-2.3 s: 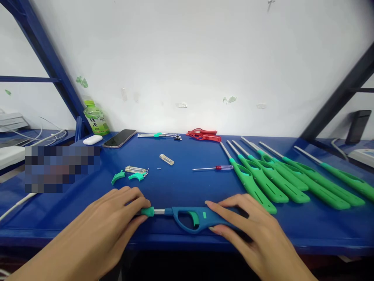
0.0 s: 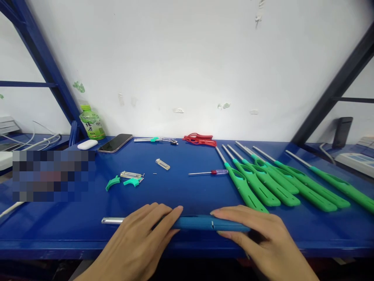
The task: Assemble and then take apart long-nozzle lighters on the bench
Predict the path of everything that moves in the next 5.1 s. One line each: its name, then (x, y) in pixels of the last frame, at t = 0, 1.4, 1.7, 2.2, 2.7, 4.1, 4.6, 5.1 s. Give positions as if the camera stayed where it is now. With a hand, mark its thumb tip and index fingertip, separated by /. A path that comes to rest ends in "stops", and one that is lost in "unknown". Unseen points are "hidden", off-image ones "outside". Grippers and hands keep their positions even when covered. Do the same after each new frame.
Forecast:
blue long-nozzle lighter: (182, 222) (177, 214) (177, 214) (177, 214) (177, 214) (171, 214) stops
small screwdriver with red and purple handle: (212, 173) (210, 170) (213, 159) (284, 155) (261, 153) (251, 186) (244, 187) (242, 184)
tiny screw: (155, 173) hidden hidden (202, 175) (205, 177) hidden hidden hidden
left hand: (173, 227)/(184, 210) (155, 169)/(154, 175) (160, 168)/(156, 175) (197, 172)/(205, 177) (205, 179)/(209, 182) (224, 207)/(234, 199) (223, 206)/(231, 206) (225, 201)/(231, 207)
right hand: (220, 228)/(211, 218) (216, 170)/(215, 171) (221, 163)/(218, 161) (329, 109)/(304, 142) (282, 125)/(269, 146) (255, 176)/(233, 168) (241, 184)/(225, 178) (226, 180)/(241, 180)

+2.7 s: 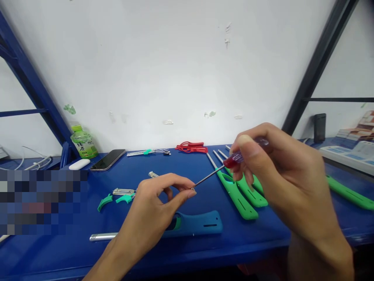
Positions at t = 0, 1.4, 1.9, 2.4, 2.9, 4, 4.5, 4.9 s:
blue long-nozzle lighter: (172, 226) (164, 229) (164, 227) (164, 227) (163, 227) (164, 226) stops
small screwdriver with red and purple handle: (229, 163) (226, 192) (224, 193) (224, 190) (222, 193) (222, 193) (222, 192) (224, 197)
left hand: (192, 190)/(195, 192) (215, 215)/(222, 205) (214, 214)/(221, 213) (214, 209)/(221, 214) (215, 210)/(223, 217) (215, 210)/(223, 217) (216, 214)/(222, 211) (215, 212)/(221, 217)
right hand: (236, 141)/(232, 157) (224, 184)/(208, 178) (218, 192)/(205, 188) (207, 189)/(222, 188) (207, 180)/(230, 185) (203, 180)/(230, 185) (211, 180)/(233, 187) (201, 181)/(250, 187)

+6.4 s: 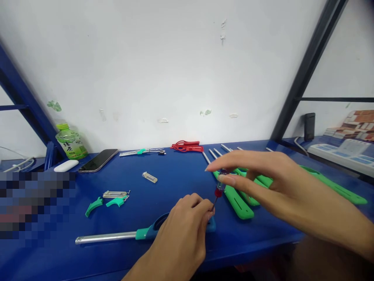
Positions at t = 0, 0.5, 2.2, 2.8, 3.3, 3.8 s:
blue long-nozzle lighter: (157, 228) (156, 228) (158, 227) (170, 231) (206, 198) (209, 181)
small screwdriver with red and purple handle: (219, 191) (218, 193) (217, 191) (242, 158) (247, 154) (211, 159)
left hand: (208, 211)/(215, 224) (206, 211)/(213, 225) (213, 221)/(214, 220) (226, 244)/(232, 235) (251, 258)/(251, 251) (166, 164)/(168, 159)
right hand: (216, 177)/(208, 177) (213, 179)/(207, 171) (211, 174)/(214, 182) (249, 138)/(251, 140) (256, 132)/(256, 136) (220, 156)/(211, 156)

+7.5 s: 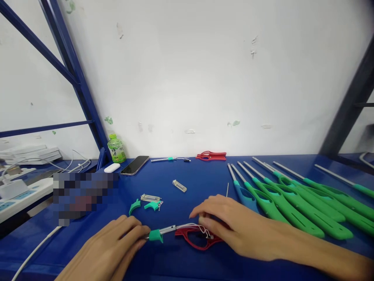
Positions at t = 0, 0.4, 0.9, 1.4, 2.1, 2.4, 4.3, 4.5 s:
red lighter housing half: (205, 236) (204, 228) (206, 227) (203, 239) (205, 237) (205, 237) (213, 240) (213, 240)
metal nozzle tube with green collar and wires: hidden (162, 236) (167, 226) (163, 234) (166, 239) stops
right hand: (202, 223)/(192, 220) (201, 223)/(198, 227) (204, 226)/(201, 223) (205, 262)/(194, 230) (205, 264)/(195, 236) (206, 265)/(195, 236) (224, 238)/(215, 240) (220, 230)/(216, 237)

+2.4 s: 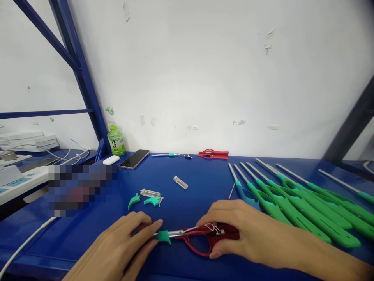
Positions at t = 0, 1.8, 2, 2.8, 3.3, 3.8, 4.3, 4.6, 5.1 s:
red lighter housing half: (208, 237) (215, 240) (216, 240) (212, 238) (213, 237) (214, 236) (215, 241) stops
metal nozzle tube with green collar and wires: (165, 235) (165, 234) (164, 234) (164, 233) (163, 234) (164, 233) (160, 235) (159, 236) (158, 238)
green plastic trigger: (152, 201) (152, 201) (152, 201) (152, 201) (153, 201) (170, 213) (205, 237) stops
right hand: (208, 267)/(197, 235) (227, 239)/(217, 240) (224, 231)/(218, 237) (224, 240)/(222, 247) (221, 242)/(219, 242) (221, 233)/(220, 236) (220, 237)/(221, 239) (220, 235)/(219, 239) (219, 234)/(218, 237)

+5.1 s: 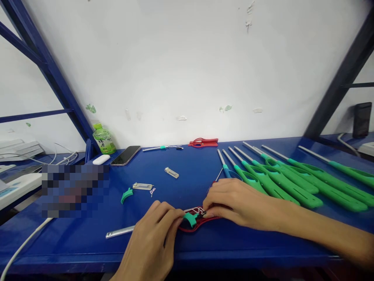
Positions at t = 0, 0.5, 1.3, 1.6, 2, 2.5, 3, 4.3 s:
left hand: (176, 215)/(189, 216) (176, 214)/(185, 217) (177, 215)/(188, 217) (178, 216)/(190, 218) (178, 213)/(190, 211) (175, 212)/(188, 207) (177, 213)/(191, 209) (177, 213)/(188, 204)
right hand: (204, 214)/(205, 216) (205, 213)/(205, 215) (204, 217)/(206, 219) (204, 217)/(207, 220) (204, 218)/(204, 218) (204, 216)/(203, 216) (204, 216)/(204, 217) (193, 226)/(187, 213)

